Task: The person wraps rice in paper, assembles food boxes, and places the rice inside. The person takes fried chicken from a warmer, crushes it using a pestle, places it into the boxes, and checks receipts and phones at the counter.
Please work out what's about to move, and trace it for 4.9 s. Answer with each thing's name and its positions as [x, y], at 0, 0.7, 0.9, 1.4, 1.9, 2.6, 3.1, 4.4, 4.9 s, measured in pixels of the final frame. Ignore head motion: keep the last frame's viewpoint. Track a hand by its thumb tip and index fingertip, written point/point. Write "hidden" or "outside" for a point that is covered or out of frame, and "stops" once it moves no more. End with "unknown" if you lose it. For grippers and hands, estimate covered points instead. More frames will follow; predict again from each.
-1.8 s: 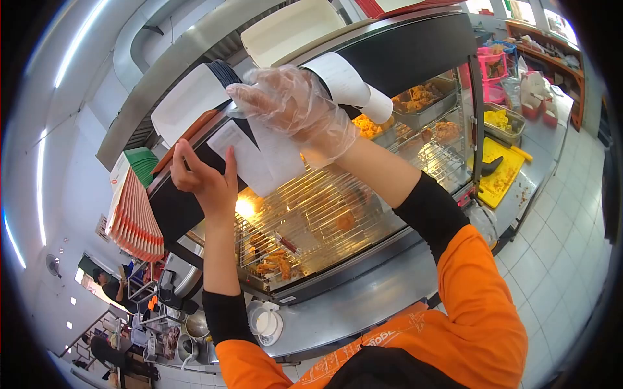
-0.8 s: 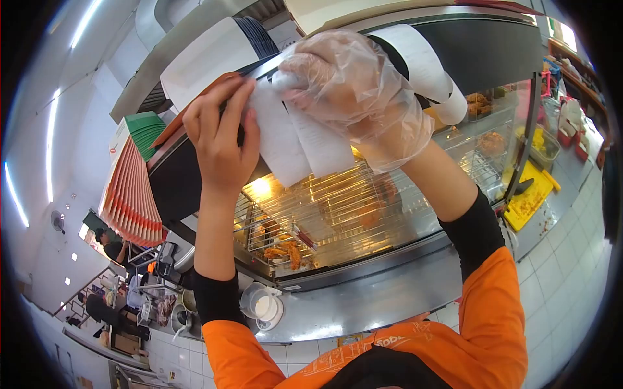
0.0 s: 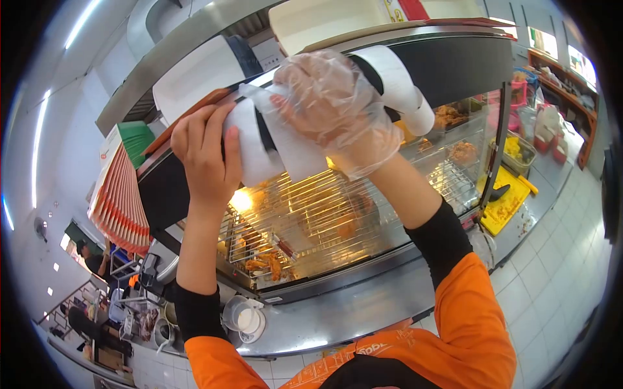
long white paper receipt: [399, 86] [403, 86] [402, 87] [400, 126] [400, 130] [401, 138] [390, 116] stops
wide white paper receipt: [294, 141] [298, 128] stops
short curled paper receipt: [251, 142] [238, 141] stops
left hand: [233, 129]/[230, 106] [383, 60]/[392, 41] [381, 61]/[386, 39] [388, 95]/[399, 46] [383, 94]/[406, 50] [384, 95]/[408, 52] [410, 94]/[392, 31] [461, 20]/[439, 14] unknown
right hand: [279, 98]/[285, 77] [399, 129]/[419, 91] [411, 131]/[428, 104] [409, 171]/[408, 171] [406, 162]/[413, 164] [407, 190]/[399, 177] [507, 51]/[495, 28] [470, 12]/[475, 17] unknown

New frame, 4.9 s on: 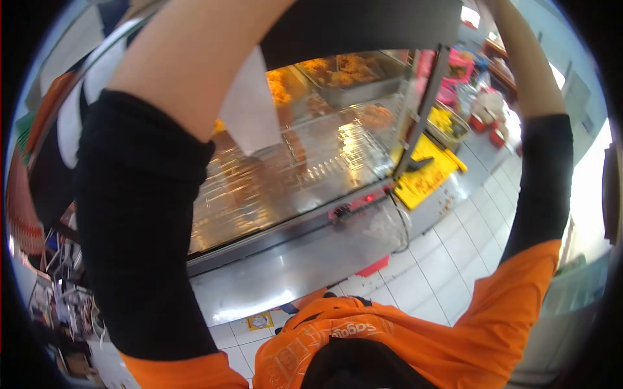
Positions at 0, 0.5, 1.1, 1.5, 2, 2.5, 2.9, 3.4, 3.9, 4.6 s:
red and white takeaway box: hidden hidden [303, 251] [242, 286] [249, 279] stops
red and white takeaway box: hidden [547, 72] [374, 258] [325, 238] [299, 250] [319, 243] stops
sliding glass warmer door: [194, 197] [194, 197] [194, 197] [194, 197] [222, 189] [293, 162] [324, 153] stops

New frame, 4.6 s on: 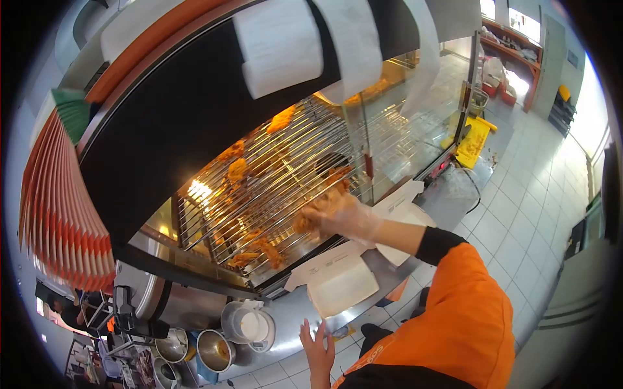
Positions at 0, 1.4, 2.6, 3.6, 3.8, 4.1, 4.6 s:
round fried chicken piece: [308, 223] [377, 258] stops
tapered fried chicken piece: [329, 202] [416, 223] stops
black stone pestle: [464, 131] [464, 131] [432, 192] [413, 217] [420, 211] [434, 199] [436, 194]
left hand: [329, 336]/[320, 322] [373, 274]/[357, 271] [444, 276]/[431, 275] [449, 292]/[443, 286] [445, 306]/[438, 303] [460, 319]/[453, 319] [462, 332]/[457, 333]
right hand: [328, 223]/[312, 213] [476, 135]/[475, 132] [422, 195]/[422, 194] [409, 221]/[407, 221] [415, 211]/[415, 211] [426, 196]/[428, 197] [428, 199]/[424, 199]

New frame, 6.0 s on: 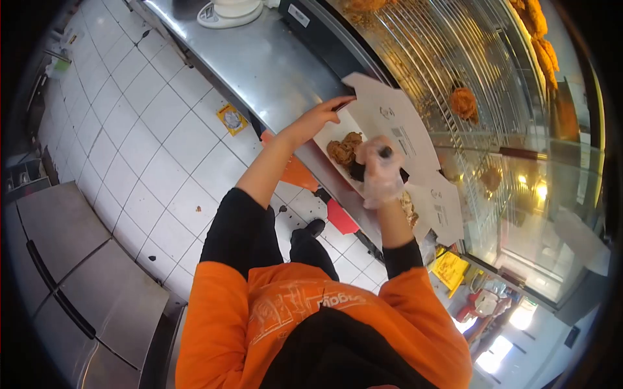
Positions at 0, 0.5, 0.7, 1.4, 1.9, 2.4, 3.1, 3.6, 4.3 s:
red and white takeaway box: [362, 138] [364, 141] [365, 138] [369, 135] [369, 144] [369, 140] [368, 138] [382, 148] [378, 145]
black stone pestle: [370, 163] [382, 135] [373, 124] [375, 120] [386, 142] [392, 157] [412, 179] [485, 294] hidden
left hand: [337, 119]/[355, 97] [331, 124]/[350, 101] [331, 121]/[351, 97] [332, 119]/[348, 97] [337, 117]/[348, 100] [342, 123]/[353, 104] [341, 125]/[358, 107] [358, 133]/[373, 106] [191, 236]/[186, 225]
right hand: [377, 147]/[376, 148] [392, 118]/[389, 121] [386, 109]/[384, 111] [376, 97]/[374, 104] [398, 129]/[393, 131] [406, 146]/[404, 151] [420, 170]/[417, 170] [496, 308]/[492, 304] [499, 247]/[507, 249]

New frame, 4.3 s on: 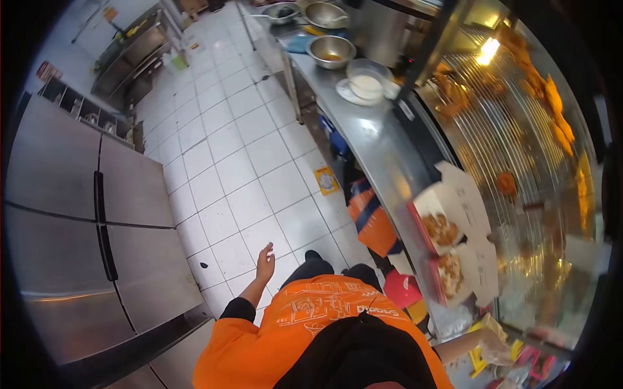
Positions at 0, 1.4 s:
left hand: [275, 251]/[274, 240] [305, 101]/[306, 99]
right hand: [526, 302]/[533, 307] [335, 113]/[341, 108]

